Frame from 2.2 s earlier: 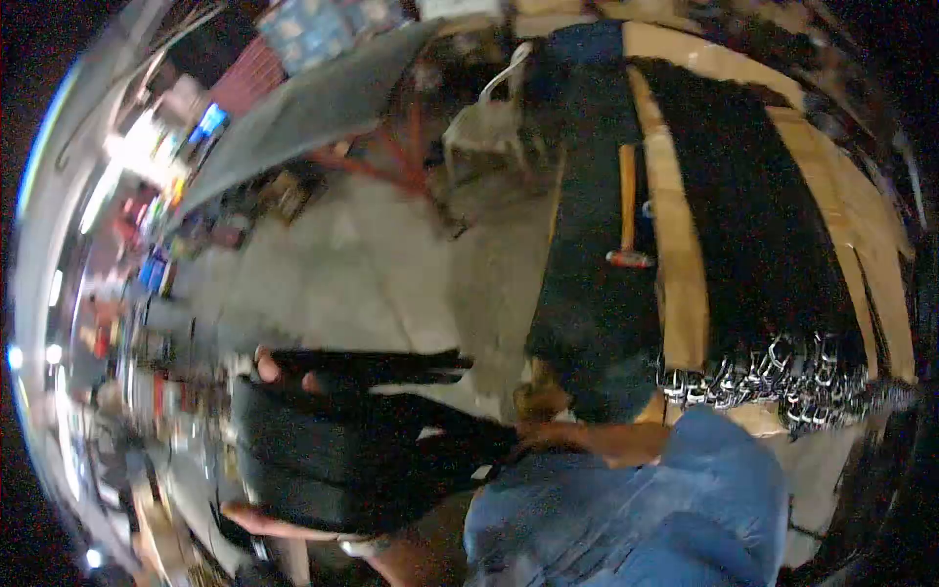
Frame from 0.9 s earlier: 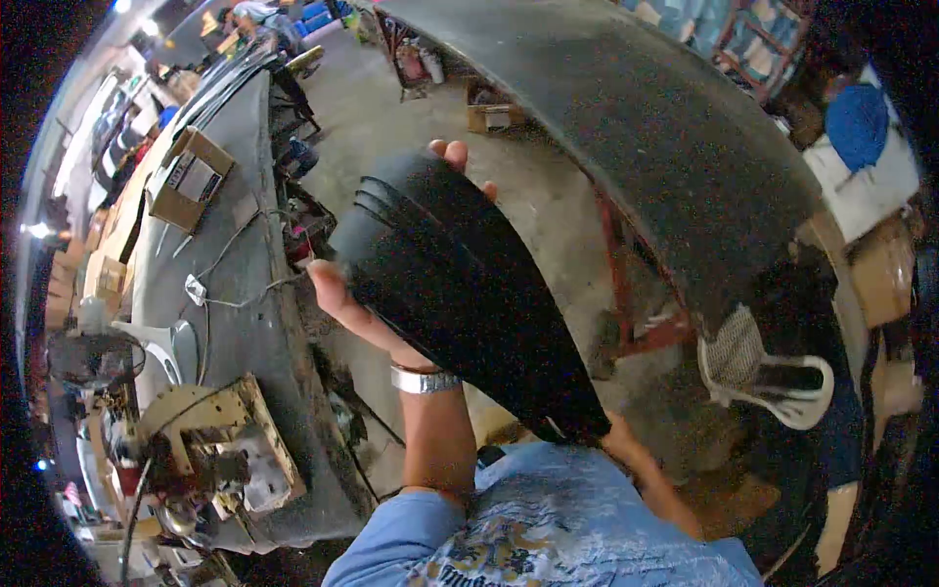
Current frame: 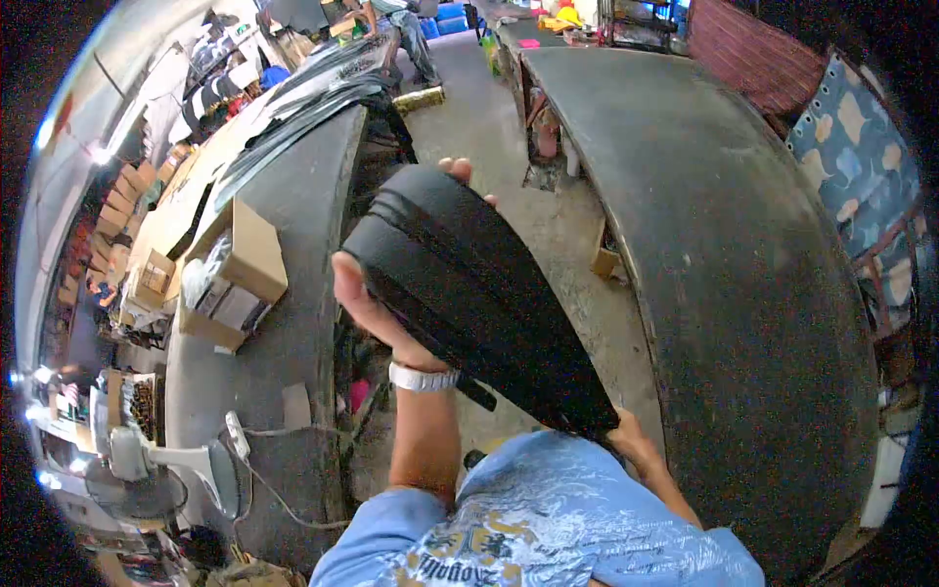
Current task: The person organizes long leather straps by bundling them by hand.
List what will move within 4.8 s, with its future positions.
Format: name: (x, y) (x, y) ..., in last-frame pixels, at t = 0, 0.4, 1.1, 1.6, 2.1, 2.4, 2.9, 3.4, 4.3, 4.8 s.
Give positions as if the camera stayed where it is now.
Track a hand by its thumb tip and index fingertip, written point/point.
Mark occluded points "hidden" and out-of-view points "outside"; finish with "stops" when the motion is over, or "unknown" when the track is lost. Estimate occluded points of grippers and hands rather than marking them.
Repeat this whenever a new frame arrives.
bundle of long black leather straps: (462, 279) (394, 165) (440, 30) (447, 16) (432, 4) outside outside outside outside outside
left hand: (307, 285)/(420, 172) (324, 99)/(358, 75) outside outside outside outside outside outside outside outside
right hand: (594, 436)/(596, 414) (550, 278)/(545, 264) (503, 113)/(503, 110) (490, 75)/(490, 75) (471, 47)/(471, 48) (470, 41)/(467, 41) (466, 34)/(463, 36) (458, 22)/(459, 25) (465, 20)/(467, 23) (427, 9)/(427, 10)

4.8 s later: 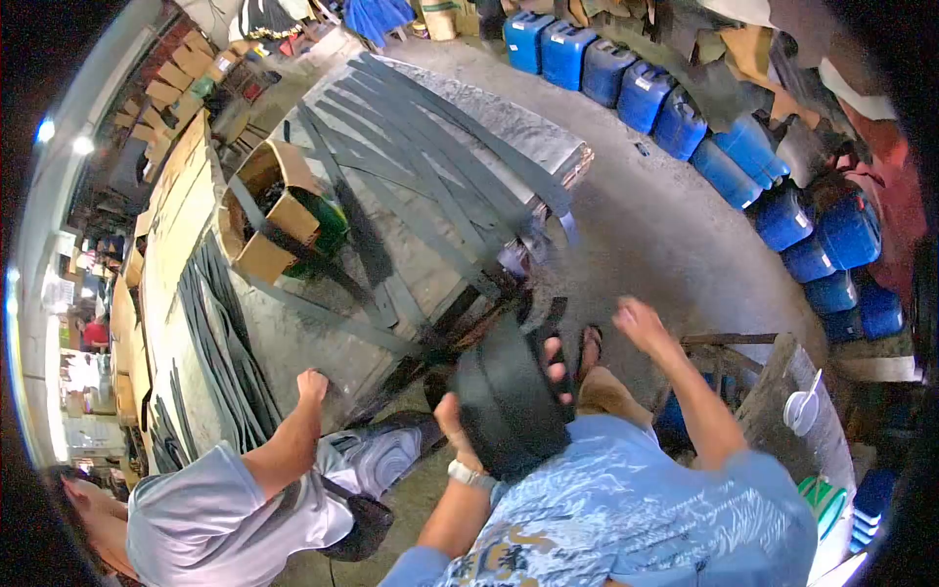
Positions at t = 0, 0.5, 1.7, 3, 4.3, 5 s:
bundle of long black leather straps: (511, 399) (524, 355) (451, 447) (585, 356) hidden hidden
loose pile of black leather straps: (440, 161) (455, 165) (440, 174) outside stops
left hand: (439, 394)/(527, 336) (451, 393)/(467, 322) (405, 490)/(411, 417) (569, 429)/(517, 374) unknown
right hand: (615, 320)/(621, 303) (509, 174)/(526, 155) (463, 205)/(478, 183) (361, 250)/(309, 235) (478, 220)/(477, 226) (415, 162)/(410, 168)

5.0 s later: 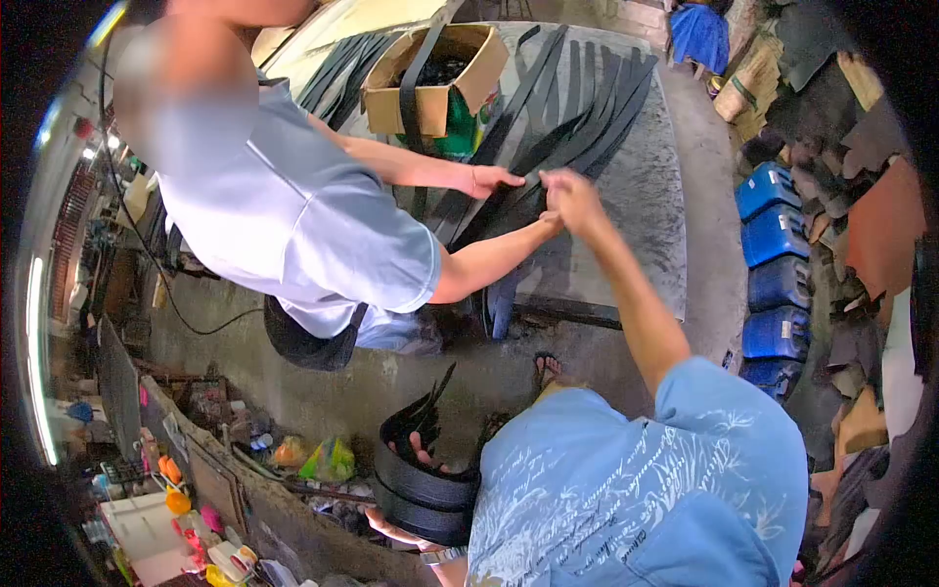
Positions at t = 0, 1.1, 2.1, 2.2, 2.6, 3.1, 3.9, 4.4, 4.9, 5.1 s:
bundle of long black leather straps: hidden (453, 482) (835, 345) (840, 346) (842, 348) (837, 364) (845, 362) (835, 352) (826, 357) (815, 359)
right hand: (551, 184)/(545, 182) (513, 475)/(511, 452) (798, 430)/(787, 380) (806, 413)/(793, 369) (825, 402)/(813, 361) (838, 394)/(828, 355) (867, 371)/(853, 342) (847, 350)/(835, 332) (845, 357)/(830, 333) (844, 358)/(827, 333)

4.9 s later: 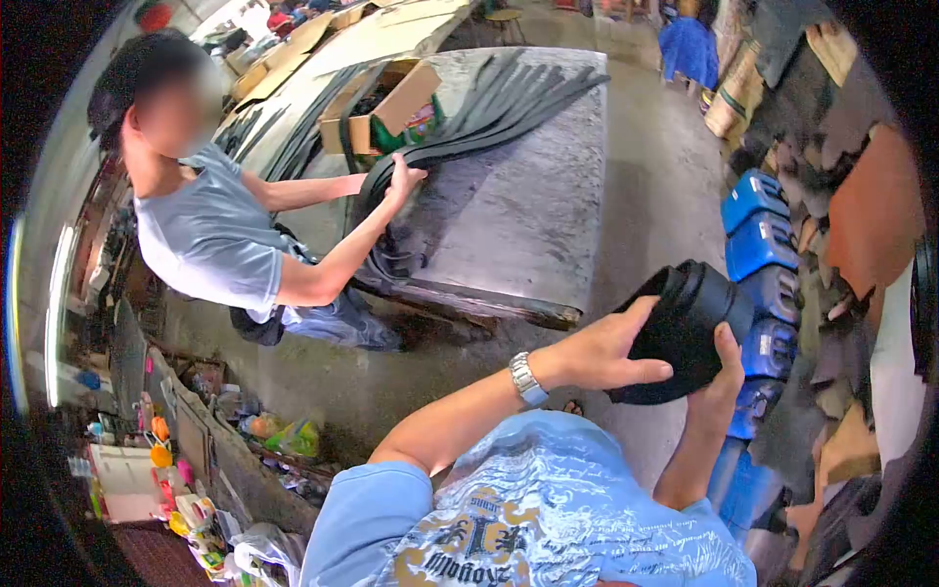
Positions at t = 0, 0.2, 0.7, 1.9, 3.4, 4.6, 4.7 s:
bundle of long black leather straps: (690, 326) (673, 326) (708, 317) hidden (503, 182) (500, 202) (504, 186)
left hand: (664, 376)/(669, 300) (629, 386)/(648, 323) (503, 398)/(567, 369) unknown
right hand: (728, 327)/(705, 297) (722, 326)/(699, 297) (781, 344)/(768, 308) unknown

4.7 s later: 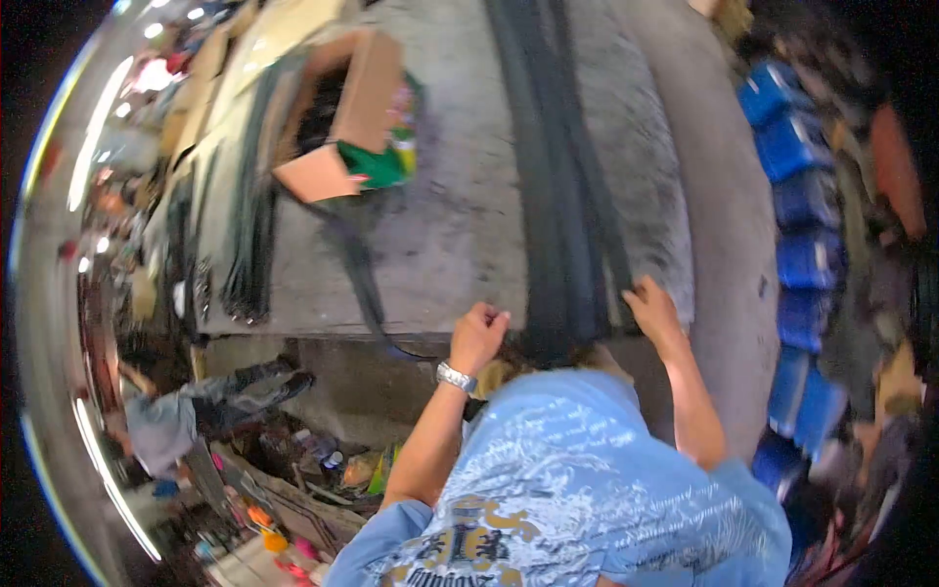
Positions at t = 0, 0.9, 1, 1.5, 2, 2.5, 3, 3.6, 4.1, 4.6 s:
bundle of long black leather straps: (555, 169) (543, 134) (545, 127) (534, 107) (539, 78) (535, 79) (533, 74) (526, 71) stops
left hand: (505, 313)/(492, 316) (336, 104)/(328, 95) (336, 92)/(323, 82) (503, 178)/(495, 154) (504, 186)/(499, 165) stops
right hand: (627, 293)/(635, 286) (612, 284)/(633, 290) (596, 275)/(622, 278) (525, 162)/(532, 127) (514, 52)/(535, 31) (507, 36)/(522, 15) (467, 79)/(475, 56) (487, 71)/(500, 51) (474, 91)/(482, 69) (474, 89)/(483, 67)

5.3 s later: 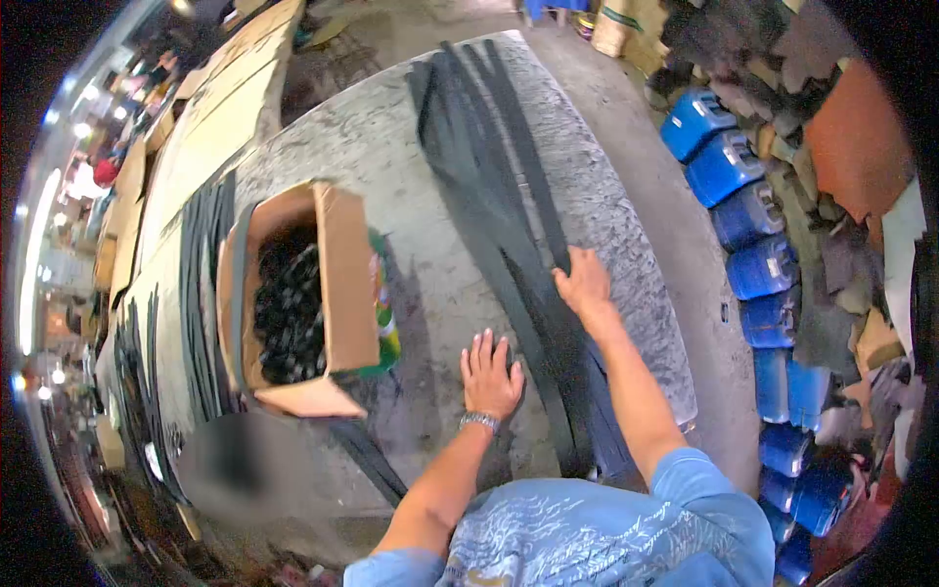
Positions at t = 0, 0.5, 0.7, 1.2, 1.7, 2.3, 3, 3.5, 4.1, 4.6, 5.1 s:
bundle of long black leather straps: (506, 235) (506, 235) (506, 235) (506, 235) (506, 235) (506, 235) (506, 235) (506, 235) (506, 235) (506, 235) (547, 307)
single black leather strap: (547, 213) (496, 312) (496, 312) (541, 315) (518, 422) (531, 374) (532, 388) (515, 415) (515, 417) (578, 477) (607, 386)
small black belt loop: hidden hidden hidden hidden hidden hidden (393, 414) (523, 416) (511, 411) hidden hidden
left hand: (517, 366)/(502, 339) (485, 407)/(485, 387) (326, 376)/(329, 356) (297, 273)/(288, 268) (281, 273)/(272, 276) (288, 294)/(285, 297) (396, 428)/(395, 404) (513, 423)/(518, 405) (499, 415)/(503, 399) (252, 342)/(223, 321) (570, 415)/(545, 401)
right hand: (558, 272)/(574, 249) (596, 346)/(600, 335) (610, 347)/(611, 348) (604, 337)/(610, 320) (574, 378)/(574, 340) (548, 408)/(547, 384) (551, 413)/(559, 376) (542, 427)/(548, 390) (544, 426)/(550, 389) (645, 412)/(653, 370) (621, 397)/(634, 382)

